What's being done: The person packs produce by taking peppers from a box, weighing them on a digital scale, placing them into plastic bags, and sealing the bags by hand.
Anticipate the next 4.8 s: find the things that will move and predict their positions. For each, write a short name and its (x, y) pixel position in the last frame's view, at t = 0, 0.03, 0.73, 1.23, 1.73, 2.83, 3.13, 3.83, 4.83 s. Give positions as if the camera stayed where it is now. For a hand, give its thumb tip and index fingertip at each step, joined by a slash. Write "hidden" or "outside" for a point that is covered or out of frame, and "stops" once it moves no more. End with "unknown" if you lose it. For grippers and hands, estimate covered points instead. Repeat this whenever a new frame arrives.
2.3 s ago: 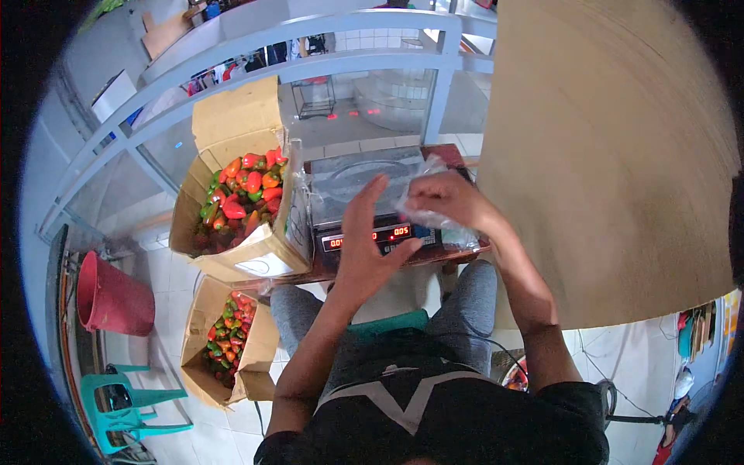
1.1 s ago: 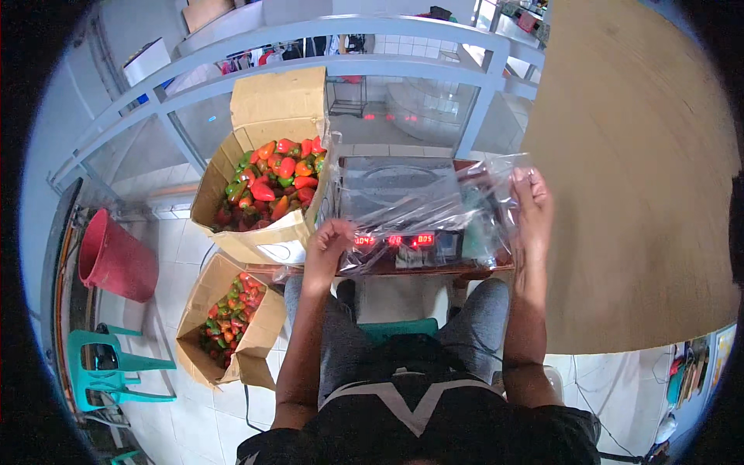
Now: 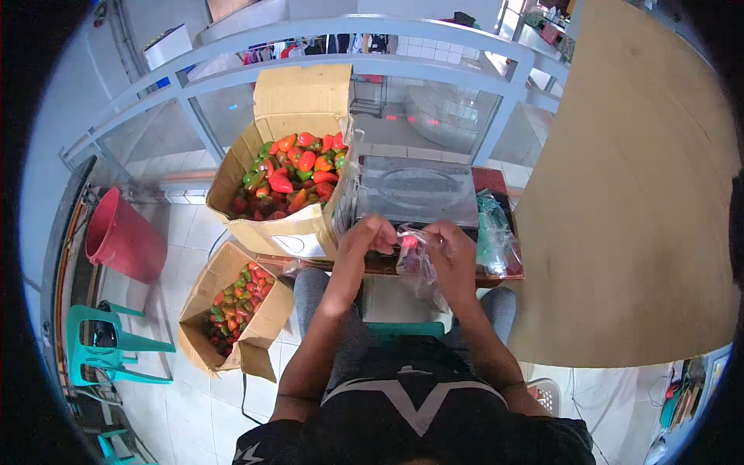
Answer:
clear plastic bag: (418, 267) (415, 264) (410, 282) (417, 282) (407, 284) (412, 287) (422, 277) (417, 250) (427, 257)
left hand: (391, 229)/(394, 238) (393, 227)/(397, 237) (408, 241)/(409, 247) (421, 250)/(413, 258) (409, 245)/(398, 252) (397, 250)/(392, 258) (397, 240)/(394, 248) (393, 251)/(389, 251) (411, 263)/(413, 259)
right hand: (424, 240)/(425, 233) (424, 239)/(427, 232) (426, 238)/(426, 249) (433, 235)/(429, 244) (414, 256)/(419, 250) (415, 259)/(419, 260) (435, 243)/(436, 242) (436, 243)/(438, 238) (447, 220)/(443, 227)

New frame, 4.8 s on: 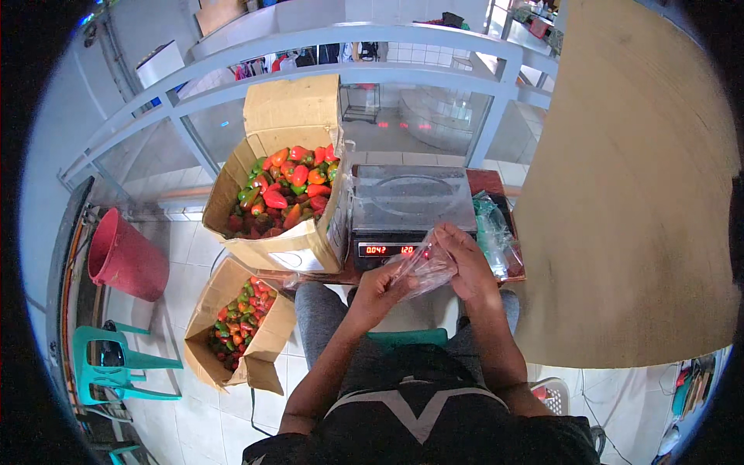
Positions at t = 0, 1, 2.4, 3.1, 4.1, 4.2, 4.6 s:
clear plastic bag: (423, 266) (394, 256) (387, 241) (404, 234) (391, 242) (394, 246) (386, 243)
left hand: (407, 273)/(410, 269) (347, 250)/(357, 248) (377, 250)/(369, 248) (366, 258)/(360, 268) (349, 231)/(344, 253) (359, 234)/(351, 261) (342, 246)/(339, 251)
right hand: (441, 228)/(437, 235) (423, 248)/(426, 241) (418, 257)/(417, 235) (439, 227)/(444, 220) (435, 240)/(439, 229) (432, 233)/(439, 224) (432, 228)/(443, 216)

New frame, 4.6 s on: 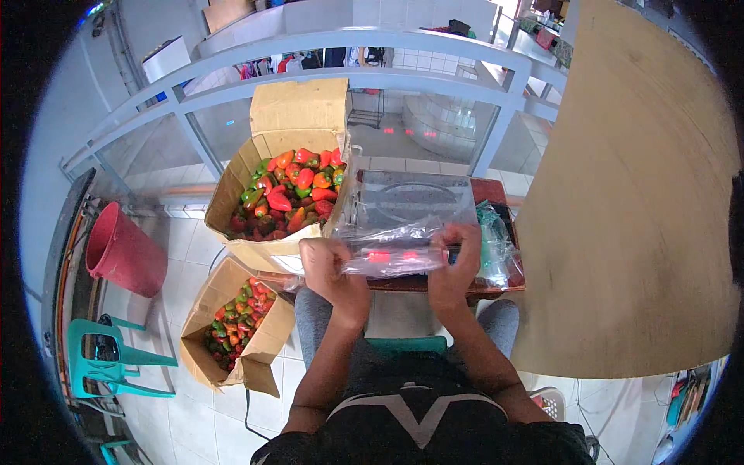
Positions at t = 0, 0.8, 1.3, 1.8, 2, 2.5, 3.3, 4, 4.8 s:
clear plastic bag: (393, 250) (399, 243) (398, 253) (476, 254) (499, 269) (498, 285) (490, 296) (490, 298) (496, 300)
red pepper: (279, 201) (279, 201) (279, 201) (279, 201) (281, 199) (284, 195) hidden hidden (429, 219)
left hand: (349, 252)/(346, 257) (359, 257)/(356, 250) (359, 239)/(355, 255) (391, 245)/(381, 223) (297, 191)/(290, 177) (288, 203)/(276, 197) (259, 188)/(250, 187) (441, 210)/(437, 197) (371, 192)/(372, 169)
right hand: (439, 236)/(450, 225) (441, 245)/(446, 232) (443, 252)/(446, 241) (507, 262)/(508, 258) (522, 280)/(522, 281) (523, 292)/(518, 292) (510, 301)/(512, 296) (516, 300)/(511, 302) (514, 304)/(517, 296)

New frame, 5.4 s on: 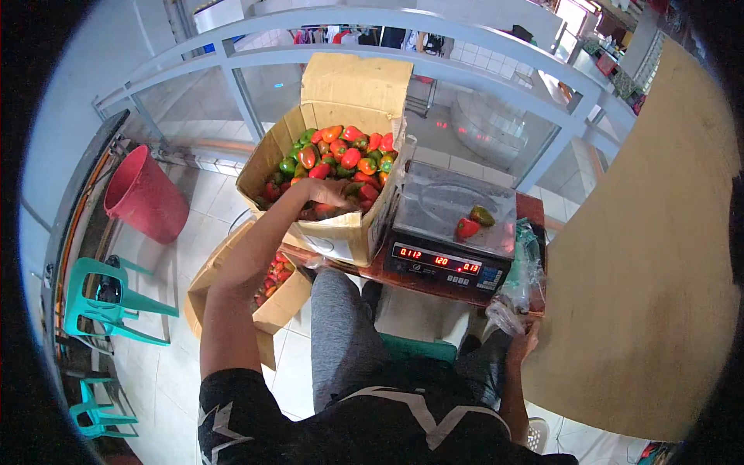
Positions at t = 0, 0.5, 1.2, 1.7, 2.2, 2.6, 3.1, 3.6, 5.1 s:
clear plastic bag: (505, 314) (503, 314) (502, 321) (515, 304) (457, 311) (414, 300) (397, 274) (401, 257) (433, 250)
long light green pepper: hidden hidden (458, 192) (455, 208) (455, 208) (455, 208) (460, 201) (463, 185) (470, 253)
left hand: (359, 211)/(359, 183) (330, 166)/(335, 172) (456, 202)/(445, 191) (441, 203)/(438, 187) (451, 314)/(456, 287) (392, 301)/(395, 289) (378, 283)/(374, 272) (386, 262)/(381, 253) (428, 268)/(424, 260)
right hand: (526, 324)/(529, 317) (521, 327)/(527, 316) (522, 332)/(527, 324) (532, 315)/(534, 307) (485, 309)/(486, 297) (431, 297)/(433, 280) (439, 212)/(440, 203) (471, 195)/(474, 180) (458, 258)/(478, 237)

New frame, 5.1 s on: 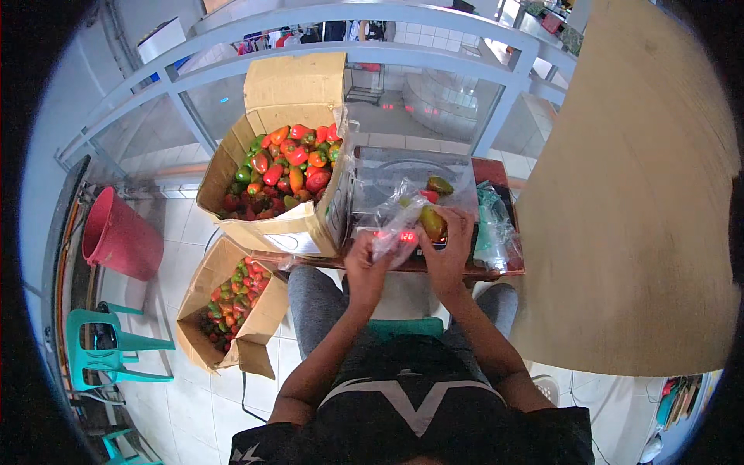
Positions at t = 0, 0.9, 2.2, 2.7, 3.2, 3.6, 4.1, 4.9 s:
clear plastic bag: (395, 227) (392, 248) (379, 238) (373, 244) (364, 238) (375, 240) (377, 241) (390, 260)
red pepper: (429, 196) (429, 196) (389, 250) (369, 247) (361, 247) hidden hidden hidden
small dark green pepper: (439, 185) (439, 185) (439, 185) (434, 186) (425, 201) (414, 224) (397, 260) (409, 285)
long light green pepper: (431, 223) (411, 245) hidden (378, 254) (367, 246) hidden hidden hidden
left hand: (393, 246)/(388, 239) (390, 257)/(389, 247) (384, 230)/(390, 224) (356, 222)/(364, 222) (346, 210)/(355, 212) (375, 207)/(383, 211) (345, 210)/(344, 214) (415, 273)/(416, 249)
right hand: (421, 231)/(437, 206) (402, 250)/(413, 226) (376, 257)/(382, 231) (432, 185)/(431, 177) (424, 206)/(432, 188) (370, 242)/(371, 221) (385, 238)/(387, 224) (390, 242)/(395, 230)

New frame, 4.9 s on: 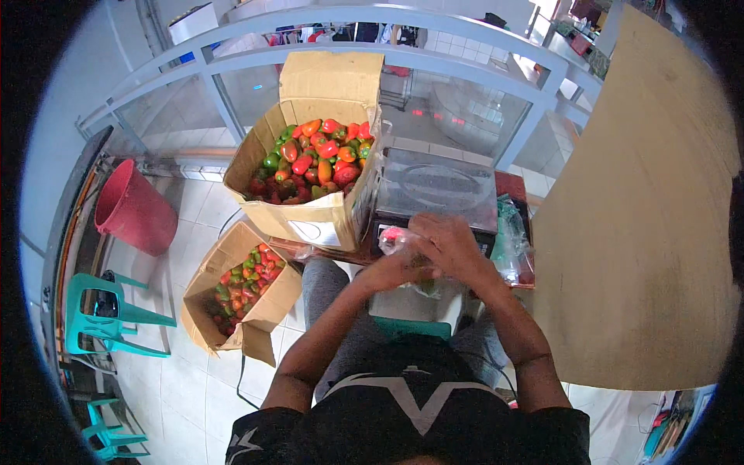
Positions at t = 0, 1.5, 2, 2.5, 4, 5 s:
clear plastic bag: (409, 258) (433, 235) (429, 228) (438, 224) (443, 231) (426, 252)
small dark green pepper: (427, 284) (403, 283) (404, 287) (402, 284) (442, 280) hidden
left hand: (432, 274)/(434, 250) (409, 260)/(411, 256) (410, 261)/(412, 254) (402, 254)/(405, 245) (435, 252)/(436, 255) (418, 255)/(421, 242)
right hand: (413, 240)/(419, 229) (453, 196)/(463, 189) (499, 167)/(509, 164) (485, 189)/(488, 184) (451, 188)/(443, 205) (435, 243)/(435, 233)

